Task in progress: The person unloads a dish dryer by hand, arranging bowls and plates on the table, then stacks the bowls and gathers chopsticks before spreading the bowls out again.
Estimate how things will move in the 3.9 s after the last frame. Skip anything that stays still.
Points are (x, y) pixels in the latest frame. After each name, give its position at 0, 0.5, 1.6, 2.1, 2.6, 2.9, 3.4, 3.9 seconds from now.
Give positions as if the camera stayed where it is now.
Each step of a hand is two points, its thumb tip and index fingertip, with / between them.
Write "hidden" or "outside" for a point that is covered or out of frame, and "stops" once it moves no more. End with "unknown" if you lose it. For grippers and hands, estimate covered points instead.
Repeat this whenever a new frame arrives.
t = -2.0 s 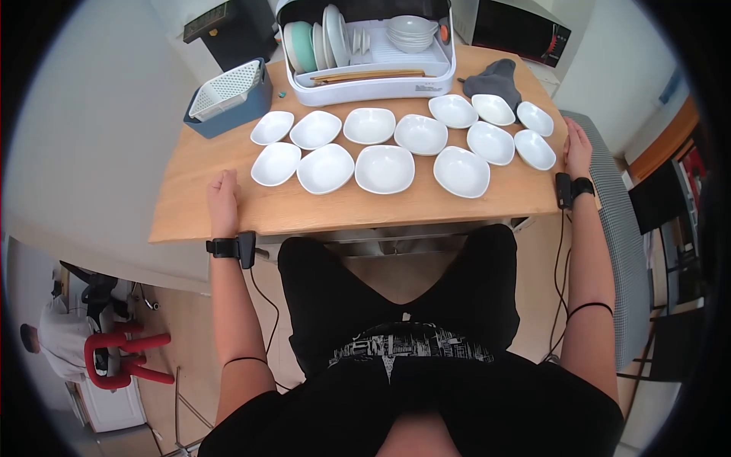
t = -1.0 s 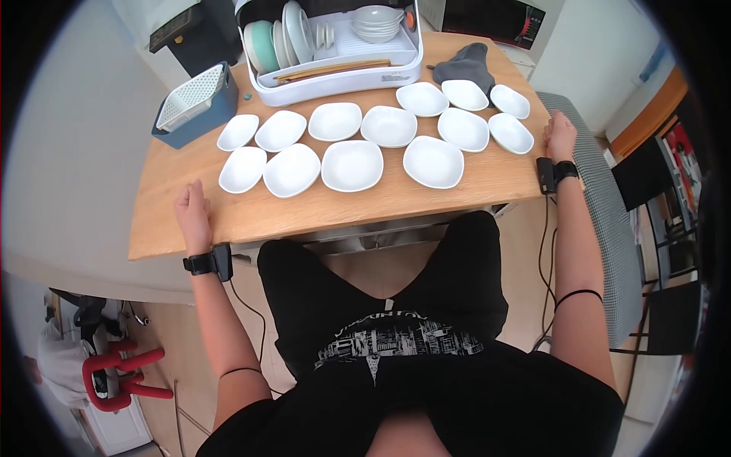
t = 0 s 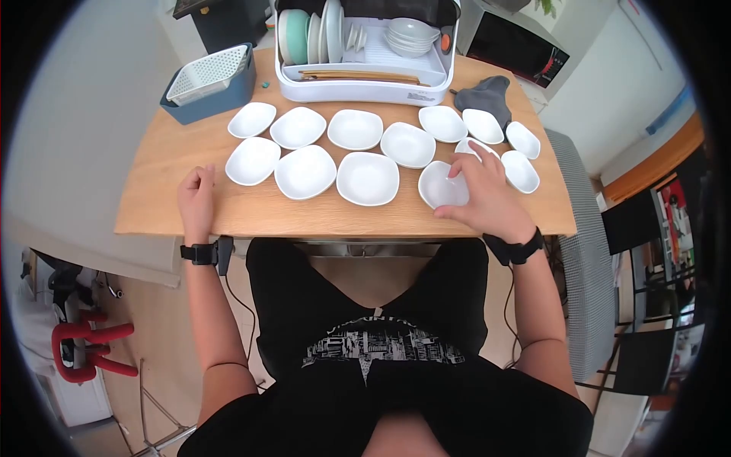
white square dish: (442, 186) (435, 145) (444, 108) (432, 117) (475, 144) (470, 151) (474, 156) (474, 156)
white square dish: (368, 178) (376, 182) (368, 126) (355, 117) (319, 168) (317, 166) (305, 166) (305, 166)
left hand: (211, 166)/(211, 186) (372, 215)/(376, 165) (364, 158)/(372, 106) (350, 152)/(364, 93) (318, 201)/(327, 142) (319, 197)/(325, 141) (280, 190)/(271, 139) (264, 189)/(249, 138)
right hand: (444, 209)/(459, 174) (426, 181)/(431, 132) (439, 135)/(446, 78) (428, 141)/(437, 84) (473, 167)/(479, 106) (469, 177)/(477, 120) (483, 171)/(491, 126) (510, 174)/(519, 142)

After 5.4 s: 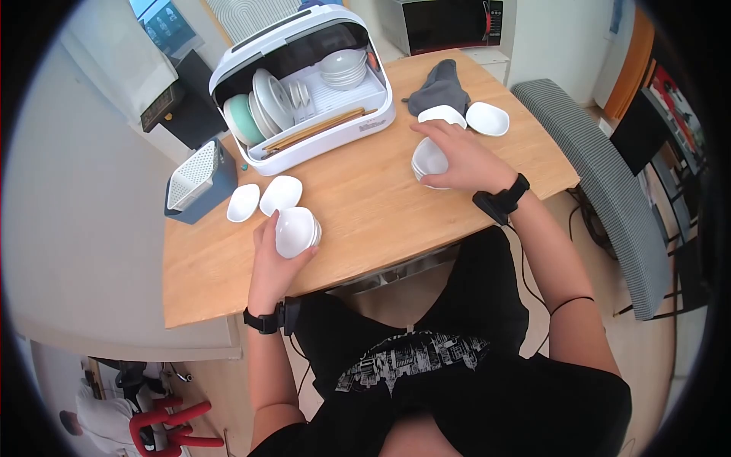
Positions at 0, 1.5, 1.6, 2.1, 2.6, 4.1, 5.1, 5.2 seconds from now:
white square dish: (488, 119) (430, 113) (434, 109) (429, 139) (427, 154) (423, 156) (368, 133) (348, 149)
white square dish: (243, 202) (247, 191) (247, 192) (263, 176) (283, 182) (289, 226) (347, 183) hidden
white square dish: (281, 194) (281, 194) (281, 194) (281, 194) (297, 190) hidden hidden hidden
left hand: (314, 250)/(276, 209) (261, 189)/(241, 183) (261, 192)/(240, 183) (282, 184)/(250, 164) (302, 190)/(273, 181) (294, 239)/(266, 208) (327, 194)/(328, 184) (319, 193)/(326, 185)
right hand: (430, 179)/(417, 126) (426, 131)/(434, 97) (433, 125)/(439, 91) (434, 165)/(425, 113) (427, 177)/(423, 128) (435, 194)/(415, 136) (386, 132)/(378, 125) (364, 146)/(355, 136)

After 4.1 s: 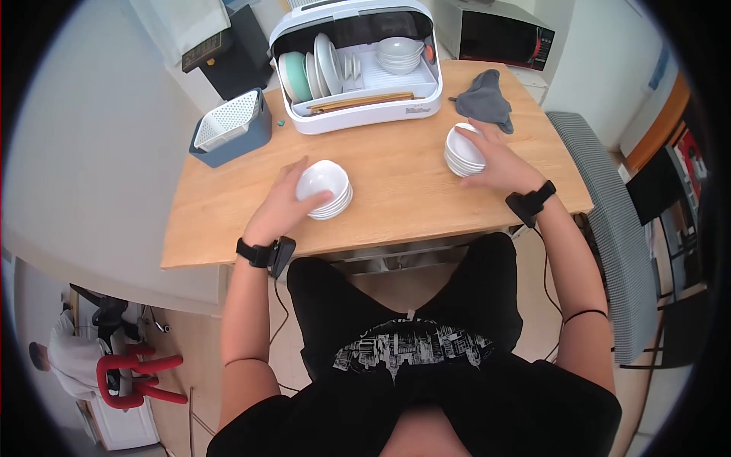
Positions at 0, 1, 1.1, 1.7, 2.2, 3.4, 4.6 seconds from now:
white square dish: (465, 146) (423, 112) (402, 122) (390, 135) (391, 135) (395, 128) (395, 128)
white square dish: (322, 183) (388, 154) hidden hidden hidden hidden hidden
round white bowl with tab handle: (400, 48) (400, 48) (400, 48) (400, 48) (400, 48) (399, 49) (473, 131)
left hand: (327, 194)/(303, 160) (370, 158)/(368, 152) (363, 156)/(367, 153) (358, 153)/(370, 153) (362, 135)/(387, 144) (343, 118)/(353, 143) (346, 121)/(358, 131)
right hand: (468, 183)/(460, 127) (440, 115)/(431, 108) (418, 121)/(407, 112) (403, 135)/(401, 125) (441, 120)/(430, 123) (407, 48)/(409, 62) (485, 142)/(474, 152)

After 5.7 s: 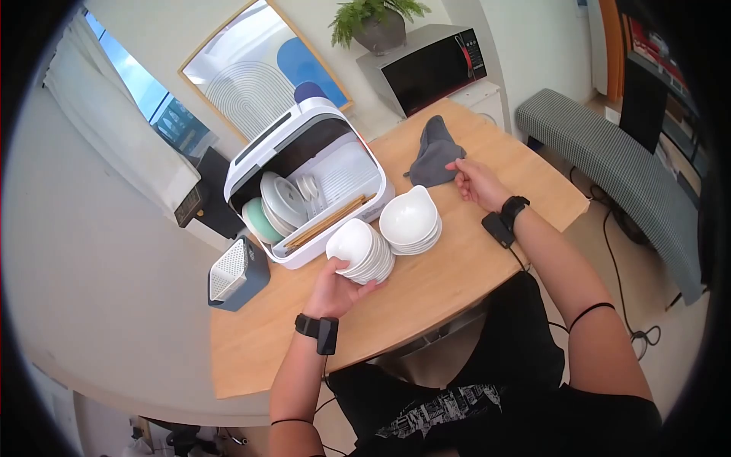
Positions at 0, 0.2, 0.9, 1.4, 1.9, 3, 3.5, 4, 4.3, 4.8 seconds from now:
white square dish: (349, 243) (344, 248) (298, 171) (325, 147) (329, 142) stops
round white bowl with tab handle: (408, 216) (408, 216) (408, 216) (408, 216) (408, 216) (416, 208) (375, 229) (340, 256) (337, 259) (372, 220)
left hand: (349, 260)/(364, 244) (343, 264)/(363, 246) (304, 178)/(322, 169) (327, 150)/(342, 153) (333, 144)/(345, 148) (430, 237)/(388, 194) (354, 248)/(354, 236) (307, 257)/(323, 263) (309, 257)/(326, 258) (328, 275)/(304, 247)
right hand: (459, 159)/(448, 169) (459, 159)/(449, 168) (458, 160)/(448, 168) (460, 159)/(449, 167) (459, 161)/(449, 168) (452, 167)/(443, 173) (405, 224)/(399, 226) (349, 243)/(369, 252) (349, 249)/(367, 259) (389, 218)/(402, 232)

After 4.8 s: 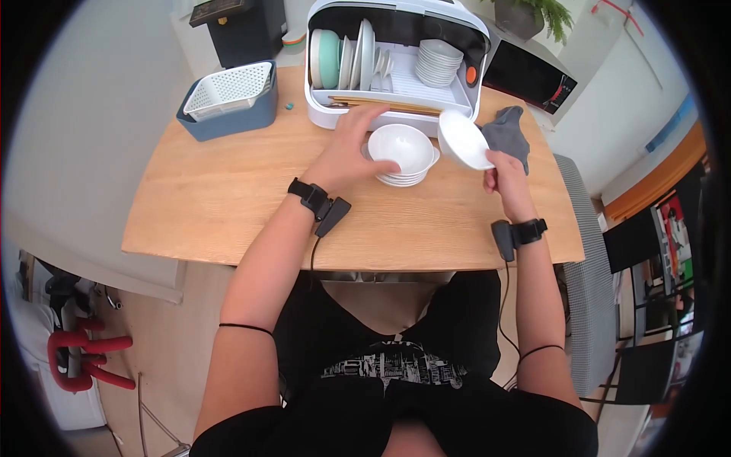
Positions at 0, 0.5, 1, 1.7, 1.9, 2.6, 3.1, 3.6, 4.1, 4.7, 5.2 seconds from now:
round white bowl with tab handle: (464, 139) (458, 167) (451, 165) stops
round white bowl with tab handle: (402, 149) (405, 147) (368, 106) (345, 159) (346, 160) (334, 158) stops
round white bowl with tab handle: hidden hidden (403, 144) (522, 169) (516, 176) (505, 173) stops
round white bowl with tab handle: hidden hidden hidden (401, 147) (401, 147) (409, 145) (398, 130) (256, 174) stops
round white bowl with tab handle: hidden hidden hidden hidden hidden hidden (423, 156) (423, 156) (402, 150) (399, 144) (428, 194)
left hand: (395, 157)/(383, 111) (406, 175)/(401, 151) (361, 121)/(359, 118) (343, 180)/(338, 174) (348, 189)/(343, 174) (416, 177)/(400, 113) (405, 163)/(377, 103) (277, 191)/(242, 154) (188, 138)/(211, 98) unknown
right hand: (487, 151)/(487, 171) (485, 169)/(489, 187) (432, 139)/(444, 151) (535, 174)/(526, 190) (529, 179)/(521, 194) (540, 171)/(535, 195) (541, 172)/(535, 190) (518, 149)/(510, 164) (434, 145)/(437, 142) (424, 127)/(435, 126) (456, 177)/(455, 174)

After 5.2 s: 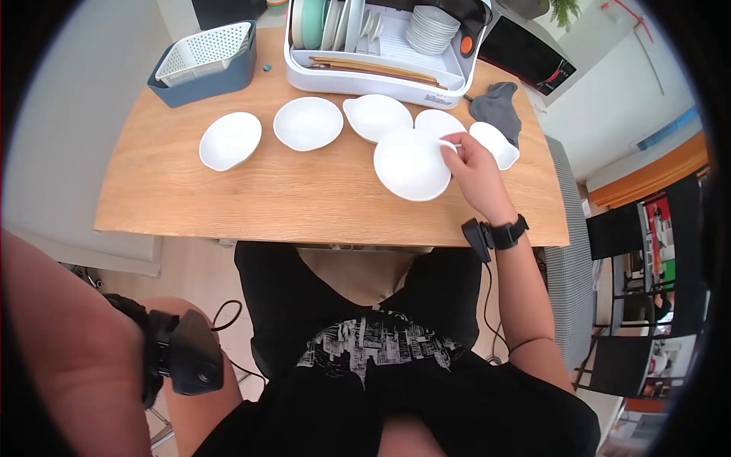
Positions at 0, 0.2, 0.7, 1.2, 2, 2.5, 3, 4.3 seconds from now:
round white bowl with tab handle: (439, 126) (439, 126) (439, 126) (439, 126) (463, 124) (494, 143) stops
round white bowl with tab handle: (307, 123) (307, 123) (307, 123) (307, 123) (307, 123) (307, 123) (307, 123) (326, 157)
round white bowl with tab handle: (230, 141) (230, 141) (230, 141) (230, 141) (230, 141) (233, 135) (284, 107) (315, 127)
right hand: (443, 148)/(442, 145) (443, 163)/(441, 162) (436, 169)/(434, 168) (458, 164)/(451, 159) (483, 157)/(479, 150) (506, 168)/(506, 162) (461, 168)/(461, 176) (477, 129)/(471, 144)

